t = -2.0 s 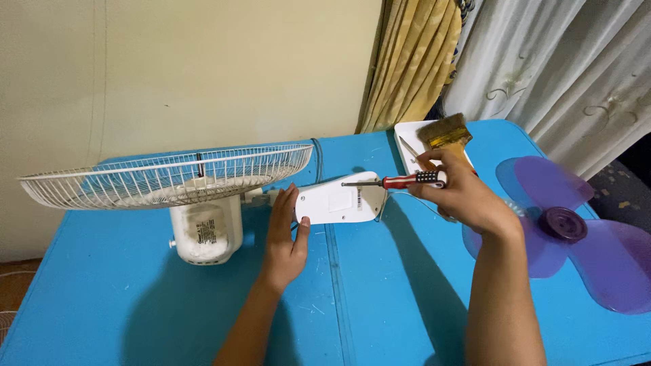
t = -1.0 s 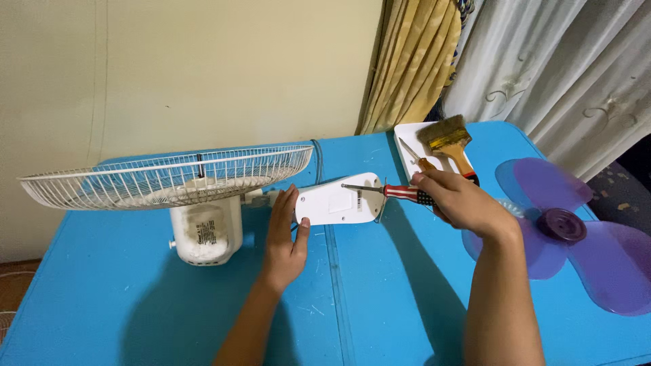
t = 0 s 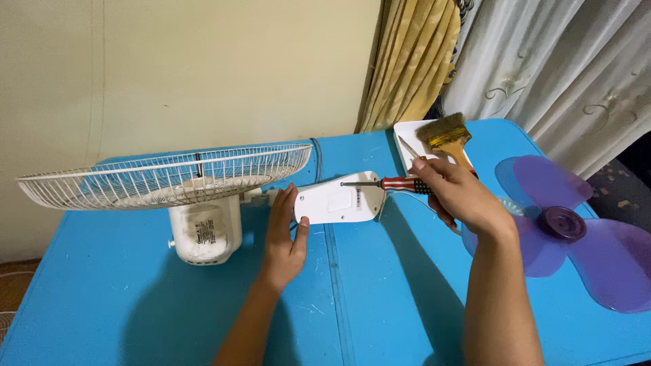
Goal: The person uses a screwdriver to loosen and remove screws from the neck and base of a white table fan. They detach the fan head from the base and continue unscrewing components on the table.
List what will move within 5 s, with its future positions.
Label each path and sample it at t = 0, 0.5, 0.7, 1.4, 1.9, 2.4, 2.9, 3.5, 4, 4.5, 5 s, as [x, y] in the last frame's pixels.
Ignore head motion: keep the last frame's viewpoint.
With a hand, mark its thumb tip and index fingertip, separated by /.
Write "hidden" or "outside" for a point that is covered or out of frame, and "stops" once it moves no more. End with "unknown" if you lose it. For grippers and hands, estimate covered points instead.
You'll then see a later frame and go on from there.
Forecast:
flag-patterned screwdriver: [395, 183] [395, 183] [395, 183] [396, 185] [396, 184] [396, 184] [396, 183] [395, 183] [404, 179] [431, 170] [472, 177]
small metal screw: [341, 184] [341, 184] [342, 184] [343, 185] [343, 185] [343, 185] [343, 185] [343, 185] [349, 181] [377, 168] hidden
left hand: [305, 219]/[295, 191] [307, 219]/[295, 190] [306, 219]/[296, 191] [306, 218]/[296, 190] [306, 219]/[295, 190] [306, 219]/[295, 191] [307, 219]/[295, 190] [308, 219]/[297, 190] [306, 219]/[297, 191] [306, 219]/[294, 191] [316, 224]/[320, 205]
right hand: [414, 166]/[414, 184] [417, 176]/[405, 181] [417, 176]/[406, 181] [420, 176]/[407, 180] [420, 176]/[408, 177] [421, 176]/[408, 179] [422, 176]/[408, 182] [420, 175]/[410, 177] [433, 173]/[419, 172] [466, 166]/[449, 170] [496, 171]/[486, 179]

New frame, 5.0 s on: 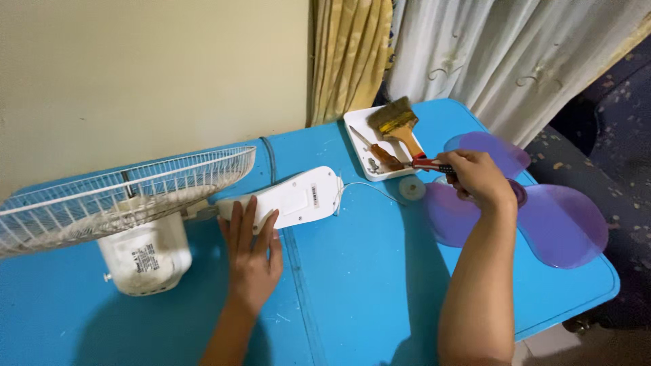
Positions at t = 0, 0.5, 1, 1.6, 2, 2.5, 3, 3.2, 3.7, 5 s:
flag-patterned screwdriver: [424, 164] [412, 163] [352, 197] [351, 197] [352, 201] [349, 203] [353, 200] [356, 205] [351, 212] [351, 203]
left hand: [274, 233]/[275, 213] [271, 229]/[268, 209] [269, 220]/[257, 197] [270, 218]/[260, 196] [271, 219]/[259, 196] [272, 219]/[260, 197] [270, 219]/[254, 194] [273, 222]/[245, 195] [262, 218]/[243, 193] [261, 221]/[243, 197]
right hand: [445, 156]/[437, 164] [441, 155]/[425, 159] [374, 190]/[367, 189] [368, 192]/[360, 191] [371, 210]/[358, 197] [363, 212]/[356, 200] [371, 181]/[368, 189] [377, 186]/[373, 200] [370, 200]/[371, 209] [375, 192]/[377, 186]

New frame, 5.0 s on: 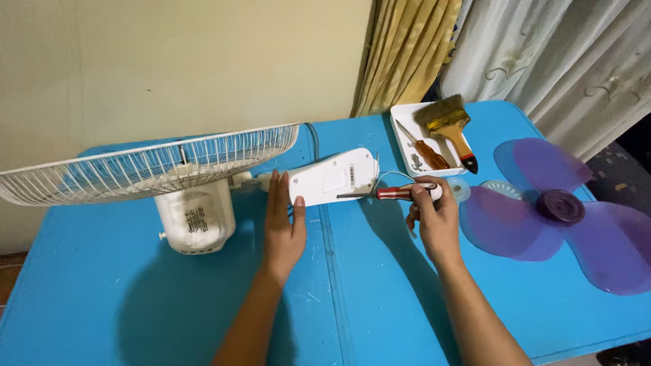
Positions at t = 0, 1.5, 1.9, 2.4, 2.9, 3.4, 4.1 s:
right hand: [417, 185]/[419, 179] [423, 184]/[422, 186] [412, 193]/[417, 180] [412, 198]/[417, 180] [412, 195]/[417, 181] [422, 193]/[418, 191] [419, 194]/[417, 186]

